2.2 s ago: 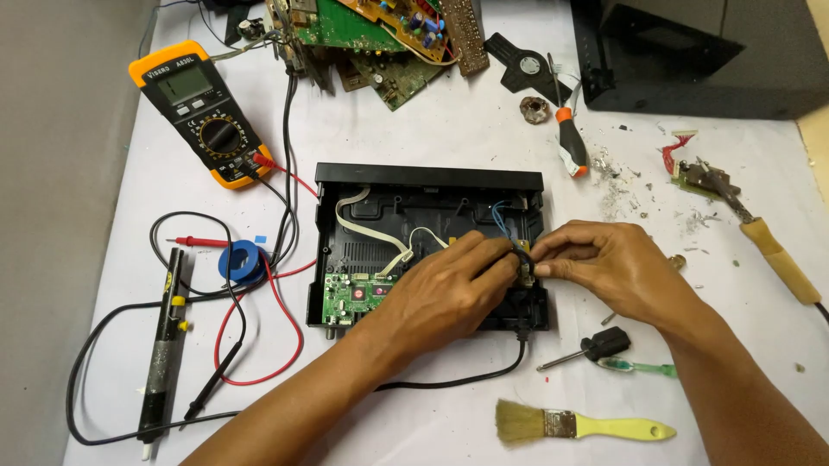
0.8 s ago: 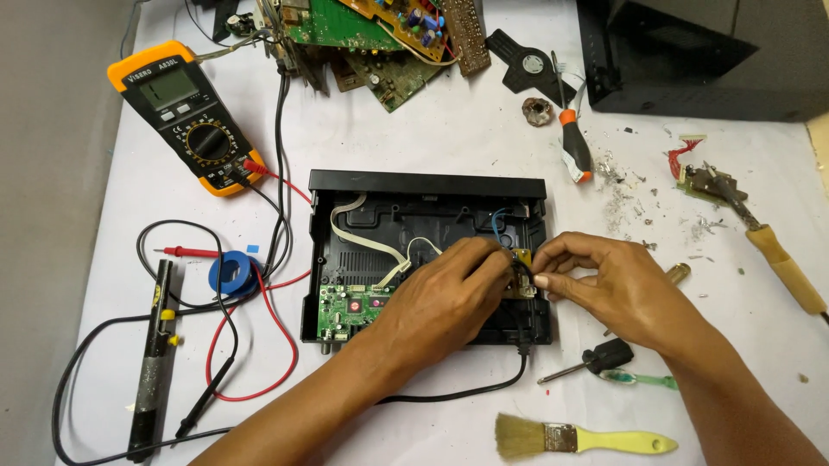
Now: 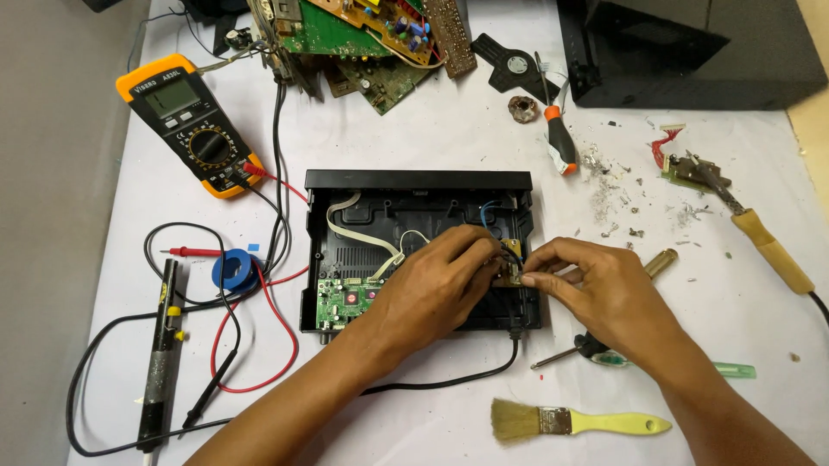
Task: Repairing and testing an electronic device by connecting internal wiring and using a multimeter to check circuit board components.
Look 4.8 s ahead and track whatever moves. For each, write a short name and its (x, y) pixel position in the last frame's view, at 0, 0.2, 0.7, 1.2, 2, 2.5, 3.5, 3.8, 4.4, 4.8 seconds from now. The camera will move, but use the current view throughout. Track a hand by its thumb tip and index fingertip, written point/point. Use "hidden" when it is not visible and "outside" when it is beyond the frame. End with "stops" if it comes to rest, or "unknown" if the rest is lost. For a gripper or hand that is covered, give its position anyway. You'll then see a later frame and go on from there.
white ribbon cable with connector: (351, 234) (351, 234) (351, 234) (351, 234) (382, 244) (382, 245) (376, 253) (373, 251) (366, 211) (362, 211)
open black device chassis: (420, 251) (420, 251) (420, 251) (420, 251) (449, 248) stops
left hand: (496, 264)/(490, 258) (495, 264)/(491, 260) (473, 241)/(468, 238) (369, 256)/(357, 250) (369, 244)/(385, 221) (396, 243)/(390, 250) (394, 282)/(387, 285) (394, 282)/(385, 282) (392, 285)/(379, 288) (365, 268)/(367, 294)
right hand: (524, 282)/(527, 276) (524, 287)/(532, 286) (537, 281)/(524, 263) (538, 279)/(531, 268) (573, 303)/(561, 291) (572, 304)/(560, 283) stops

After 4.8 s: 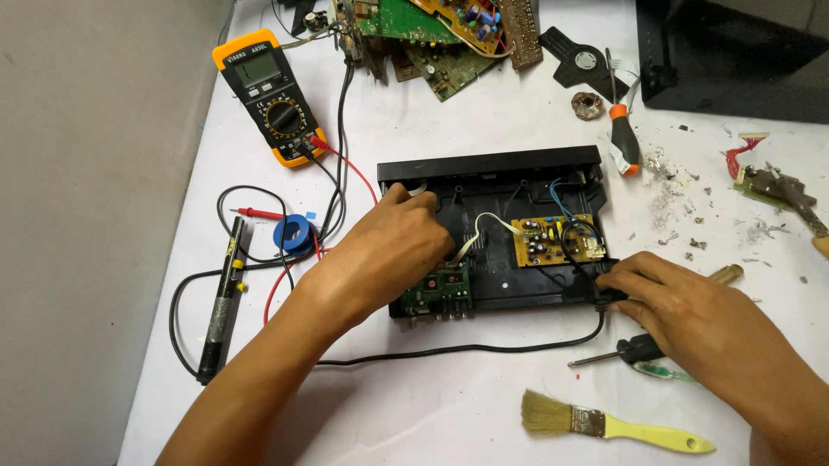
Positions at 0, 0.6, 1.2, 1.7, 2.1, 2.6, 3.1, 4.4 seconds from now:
white ribbon cable with connector: (417, 190) (415, 193) (420, 189) (418, 192) (415, 193) (414, 193) (414, 193) (409, 219)
left hand: (414, 245)/(414, 270) (434, 254)/(421, 270) (437, 261)/(428, 262) (438, 257)/(418, 270) (407, 247)/(418, 269) (429, 246)/(425, 266) (426, 248)/(429, 274) (409, 324)/(412, 285)
right hand: (614, 308)/(607, 285) (614, 305)/(605, 283) (614, 305)/(607, 284) (613, 306)/(604, 282) (613, 306)/(606, 282) (614, 305)/(606, 283) (615, 305)/(608, 285) (436, 251)/(436, 256)

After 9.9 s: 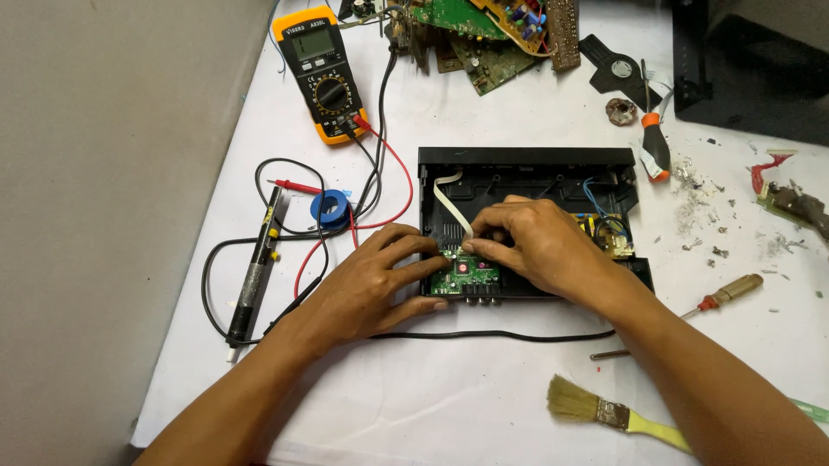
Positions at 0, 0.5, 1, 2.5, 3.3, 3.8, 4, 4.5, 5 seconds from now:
white ribbon cable with connector: (448, 203) (447, 204) (448, 203) (462, 188) (468, 188) (465, 182) (446, 203) (450, 210) (450, 209)
right hand: (472, 245)/(474, 242) (471, 249)/(476, 246) (470, 247)/(473, 245) (482, 221)/(475, 233) (504, 201)/(486, 197) (493, 214)/(480, 203) (482, 233)/(468, 213) (491, 251)/(488, 240) (489, 247)/(494, 242)

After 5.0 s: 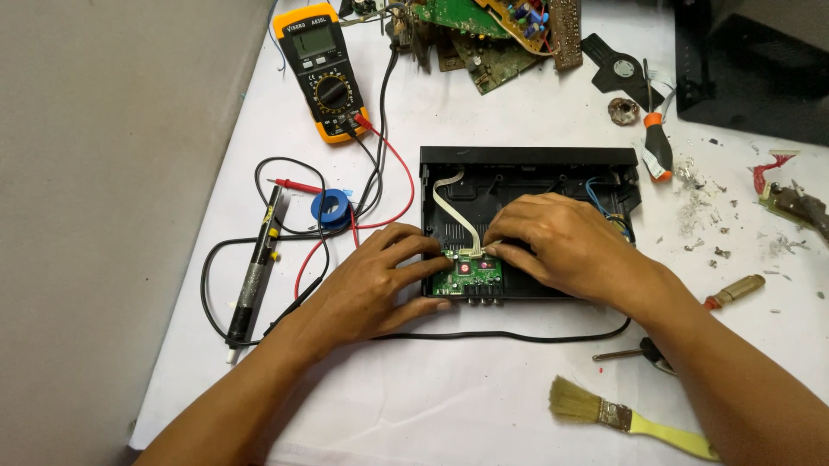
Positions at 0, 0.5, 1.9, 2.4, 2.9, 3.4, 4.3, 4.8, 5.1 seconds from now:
white ribbon cable with connector: (451, 210) (444, 211) (449, 205) (447, 206) (449, 206) (449, 204) (449, 204) (448, 207) (469, 186)
right hand: (490, 248)/(495, 243) (477, 249)/(470, 236) (477, 242)/(471, 235) (476, 248)/(471, 238) (475, 247)/(470, 240) (483, 247)/(478, 242) (472, 244)/(469, 241) (470, 247)/(472, 247) (480, 217)/(470, 218)

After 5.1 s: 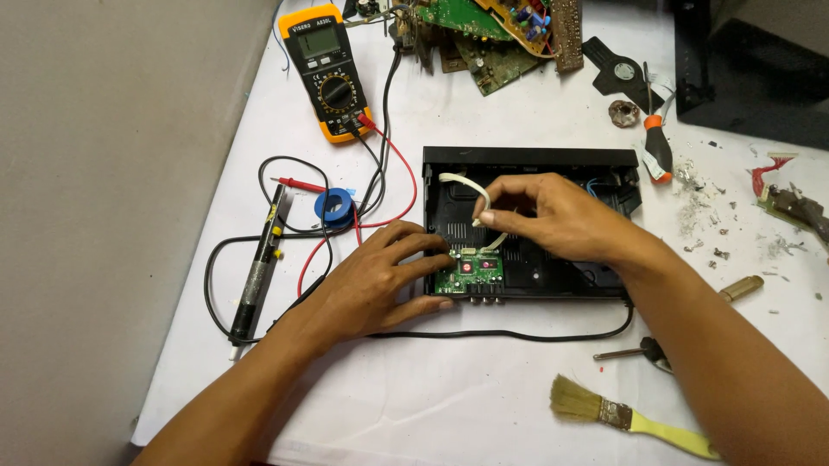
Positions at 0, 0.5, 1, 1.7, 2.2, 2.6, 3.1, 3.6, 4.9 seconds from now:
white ribbon cable with connector: (471, 185) (488, 166) (489, 166) (482, 171) (482, 178) (477, 183) (453, 201) stops
right hand: (482, 216)/(472, 217) (516, 183)/(510, 194) (523, 173)/(497, 153) (512, 189)/(499, 176) (517, 201)/(495, 191) (509, 211)/(493, 196) (477, 241)/(467, 233) (480, 242)/(474, 235) (473, 242)/(472, 223)

